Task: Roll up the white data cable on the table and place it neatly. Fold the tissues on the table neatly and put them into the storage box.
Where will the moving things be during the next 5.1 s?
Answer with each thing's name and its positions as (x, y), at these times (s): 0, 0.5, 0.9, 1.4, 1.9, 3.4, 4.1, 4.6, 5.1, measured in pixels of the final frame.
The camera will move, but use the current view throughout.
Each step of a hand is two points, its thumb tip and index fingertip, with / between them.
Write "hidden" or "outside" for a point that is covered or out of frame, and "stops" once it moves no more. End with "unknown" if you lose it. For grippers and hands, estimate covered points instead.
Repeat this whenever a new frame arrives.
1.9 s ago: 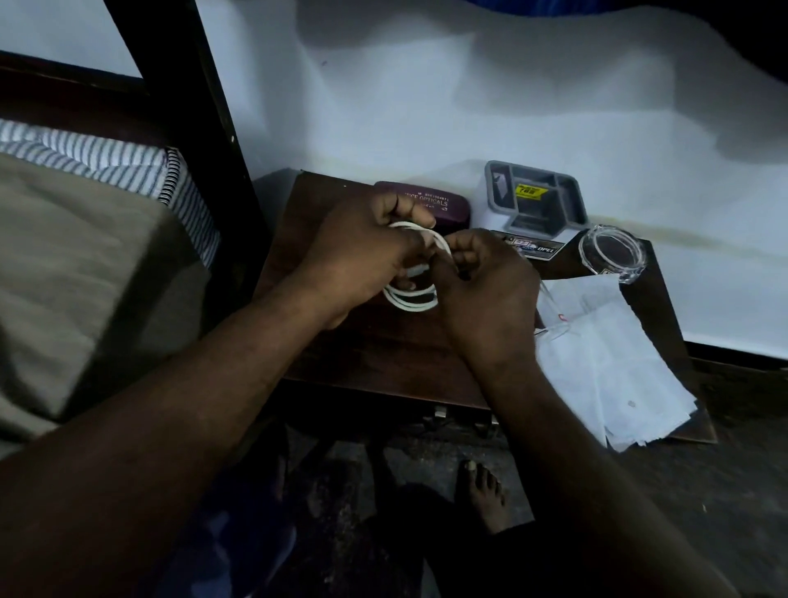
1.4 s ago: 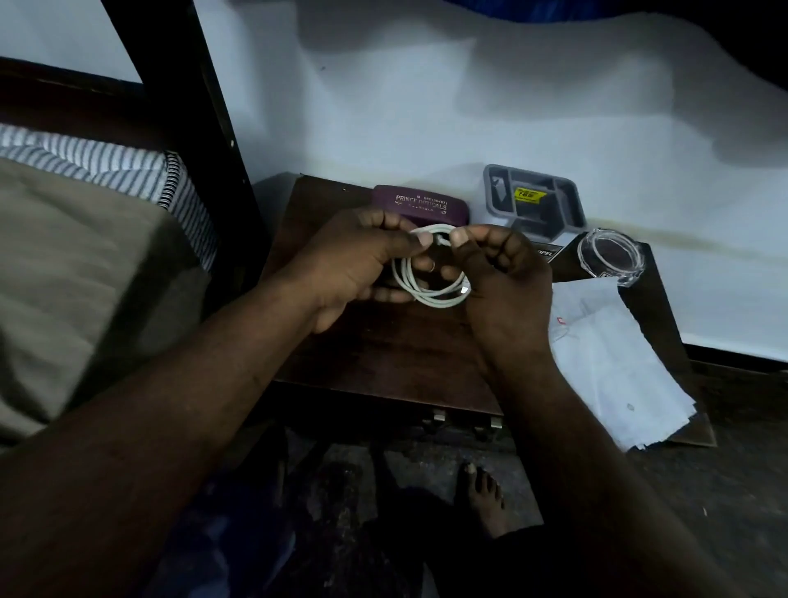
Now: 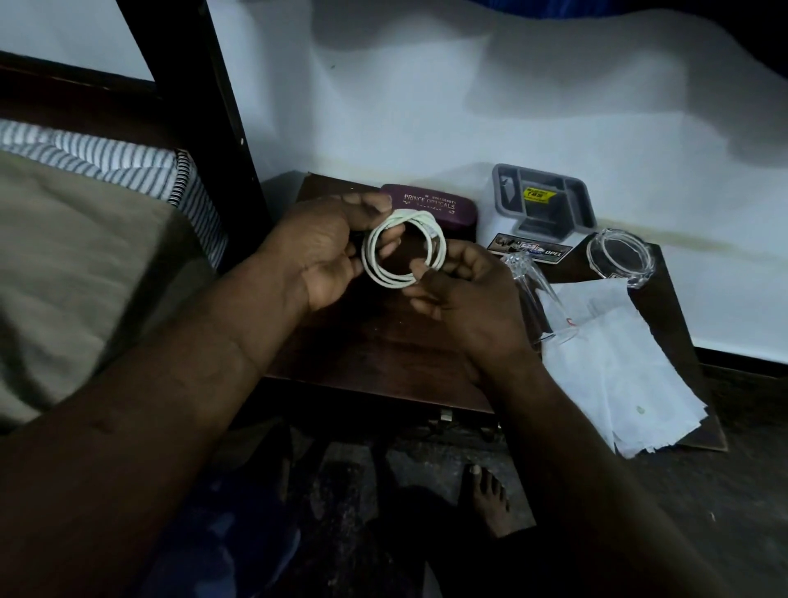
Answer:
white data cable: (404, 248) (399, 250) (386, 241) (344, 238) (351, 245) (342, 192) stops
clear drinking glass: (539, 297) (539, 297) (539, 297) (539, 297) (539, 297) (539, 297) (539, 297) (581, 323) (593, 323)
left hand: (385, 218)/(391, 207) (388, 198)/(394, 215) (379, 211)/(382, 207) (332, 235)/(339, 229) (339, 280)/(336, 238) (360, 256)/(346, 202) (484, 314)/(494, 292) (556, 322)/(545, 310) (588, 339)/(589, 297)
right hand: (417, 265)/(422, 254) (418, 253)/(416, 240) (430, 248)/(437, 238) (409, 273)/(419, 263) (395, 284)/(404, 278) (410, 305)/(417, 291) (493, 325)/(498, 306) (589, 366)/(597, 356) (597, 388)/(608, 377)

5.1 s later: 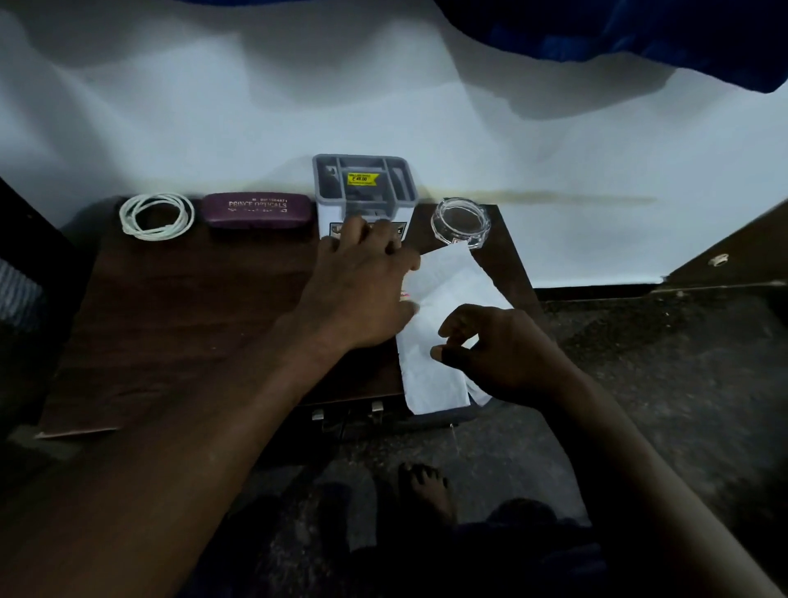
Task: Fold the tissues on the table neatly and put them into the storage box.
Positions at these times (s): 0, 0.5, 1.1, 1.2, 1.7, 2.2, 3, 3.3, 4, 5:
clear drinking glass: (403, 290) (359, 290) (318, 260) (306, 247) (318, 265) stops
white paper tissues: (433, 339) (433, 339) (433, 339) (433, 339) (433, 339) (445, 362) (452, 352) (456, 334) (489, 314) (489, 324)
left hand: (417, 306)/(411, 266) (370, 300)/(373, 271) (356, 297)/(363, 253) (364, 305)/(367, 257) (425, 340)/(413, 299) (418, 353)/(407, 320) (441, 327)/(433, 323) (452, 313)/(439, 300) (450, 302)/(442, 296) (455, 343)/(446, 322)
right hand: (431, 349)/(444, 336) (415, 354)/(427, 340) (410, 355)/(423, 338) (411, 355)/(423, 339) (457, 347)/(466, 336) (454, 371)/(461, 353) (447, 364)/(456, 345) (437, 343)/(448, 327) (482, 314)/(488, 296) (505, 313)/(515, 302)

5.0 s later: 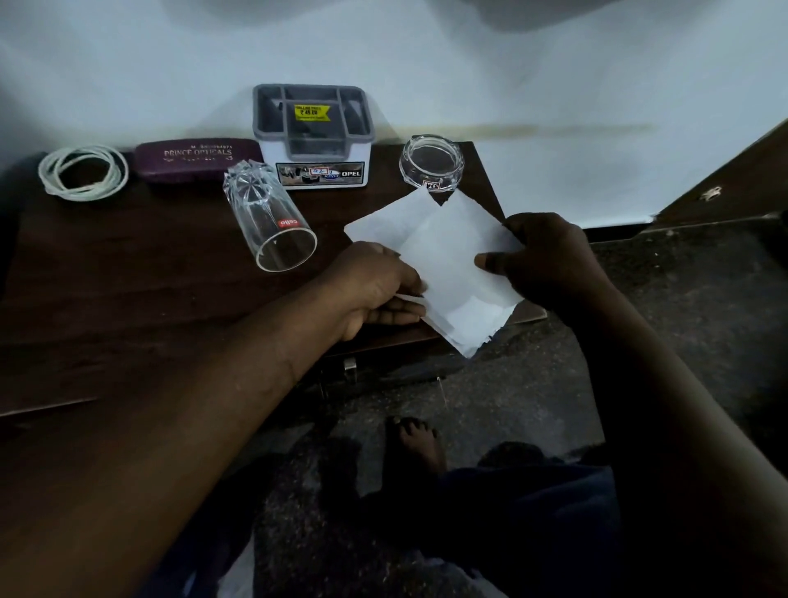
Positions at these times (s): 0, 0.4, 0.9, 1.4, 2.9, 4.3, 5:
white paper tissues: (459, 269) (485, 283) (459, 271) (457, 276) (446, 268) (422, 269) (421, 264)
left hand: (424, 292)/(414, 271) (452, 291)/(442, 293) (404, 267)/(396, 280) (413, 261)/(382, 232) (417, 268)/(383, 243) (403, 261)/(353, 216) (388, 238)/(375, 215)
right hand: (477, 257)/(488, 244) (498, 275)/(508, 261) (474, 267)/(486, 250) (481, 250)/(499, 225) (447, 267)/(457, 252) (452, 276)/(468, 264) (451, 263)/(469, 267)

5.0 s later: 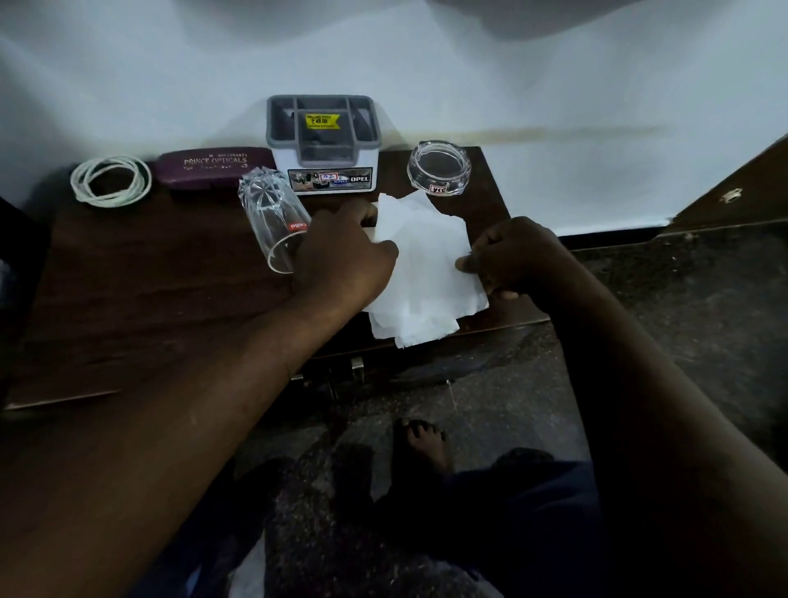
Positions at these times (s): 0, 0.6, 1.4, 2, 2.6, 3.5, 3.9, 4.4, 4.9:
white paper tissues: (425, 265) (428, 251) (435, 230) (437, 216) (489, 209) (517, 204) (468, 199) (425, 226) (423, 236)
left hand: (394, 240)/(381, 219) (399, 223)/(401, 225) (396, 201)/(406, 195) (400, 202)/(392, 195) (401, 256)/(402, 248) (429, 232)/(425, 237) (366, 173)/(371, 169) (387, 211)/(391, 214) (400, 170)/(418, 183)
right hand: (456, 265)/(473, 269) (460, 236)/(487, 259) (461, 220)/(449, 224) (456, 204)/(457, 198) (494, 199)/(498, 190) (507, 191)/(517, 194) (505, 194)/(478, 181) (451, 206)/(448, 190) (454, 211)/(459, 208)

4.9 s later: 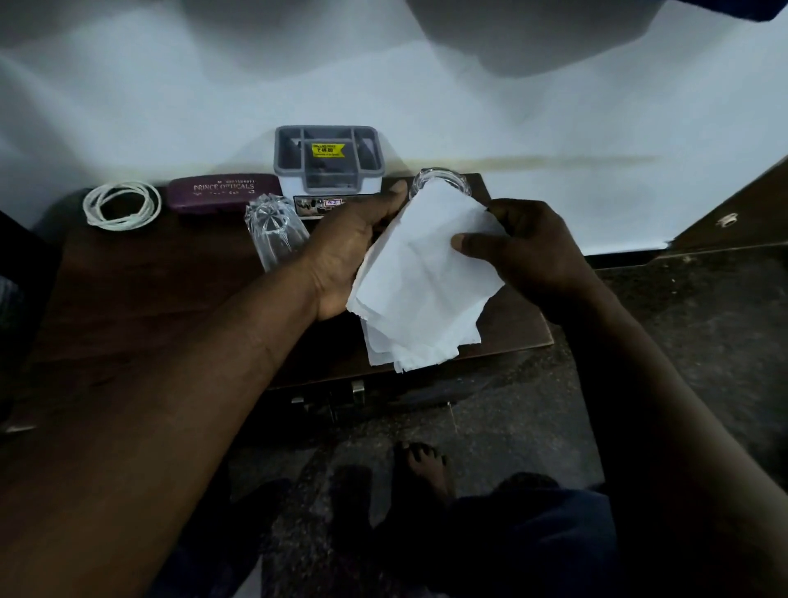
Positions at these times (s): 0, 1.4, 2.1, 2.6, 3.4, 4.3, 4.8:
white paper tissues: (425, 263) (427, 277) (441, 260) (435, 231) (346, 208) (340, 199) (337, 200)
white tissue with small spot: (412, 351) (412, 351) (412, 351) (412, 351) (405, 305) (409, 301) (404, 297)
left hand: (402, 200)/(420, 211) (418, 255)/(423, 235) (419, 242)/(418, 229) (409, 223)/(409, 210) (339, 186)/(337, 173) (328, 177)/(331, 168) (329, 179)/(330, 176)
right hand: (455, 239)/(459, 236) (445, 230)/(464, 244) (453, 228)/(459, 226) (463, 209)/(469, 213) (417, 317)/(442, 305) (428, 307)/(453, 304) (420, 282)/(436, 280)

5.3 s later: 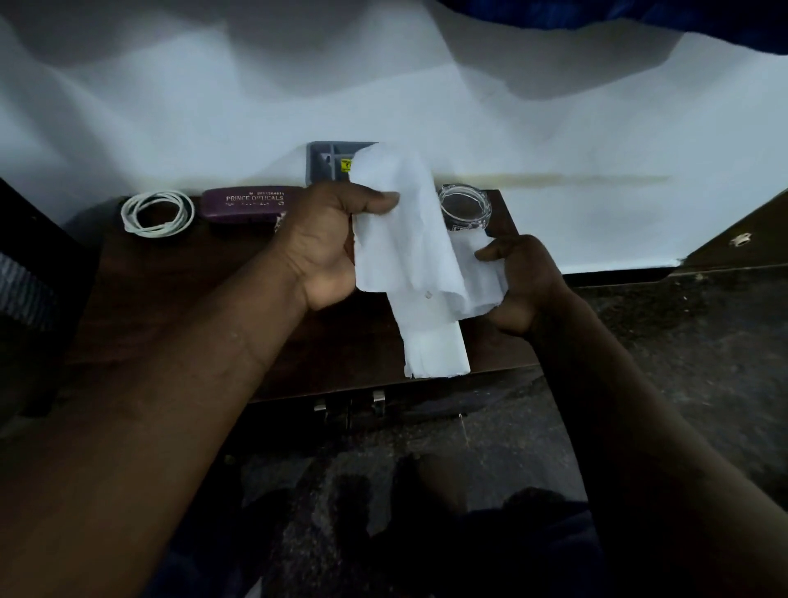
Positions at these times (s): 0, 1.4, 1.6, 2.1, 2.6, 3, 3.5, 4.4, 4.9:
white paper tissues: (400, 222) (435, 237) (427, 242) (411, 236) (293, 241) (209, 272) (214, 268) (216, 257) (282, 227)
left hand: (391, 210)/(410, 198) (406, 213)/(403, 209) (406, 217)/(394, 198) (393, 221)/(387, 201) (259, 229)/(259, 214) (186, 262)/(185, 238) (194, 262)/(184, 246) (195, 245)/(184, 229) (256, 231)/(265, 215)
right hand: (484, 262)/(450, 247) (504, 173)/(438, 193) (449, 230)/(450, 210) (429, 230)/(440, 203) (309, 239)/(321, 226) (223, 254)/(236, 237) (228, 251)/(251, 230) (238, 250)/(255, 237) (303, 214)/(306, 194)

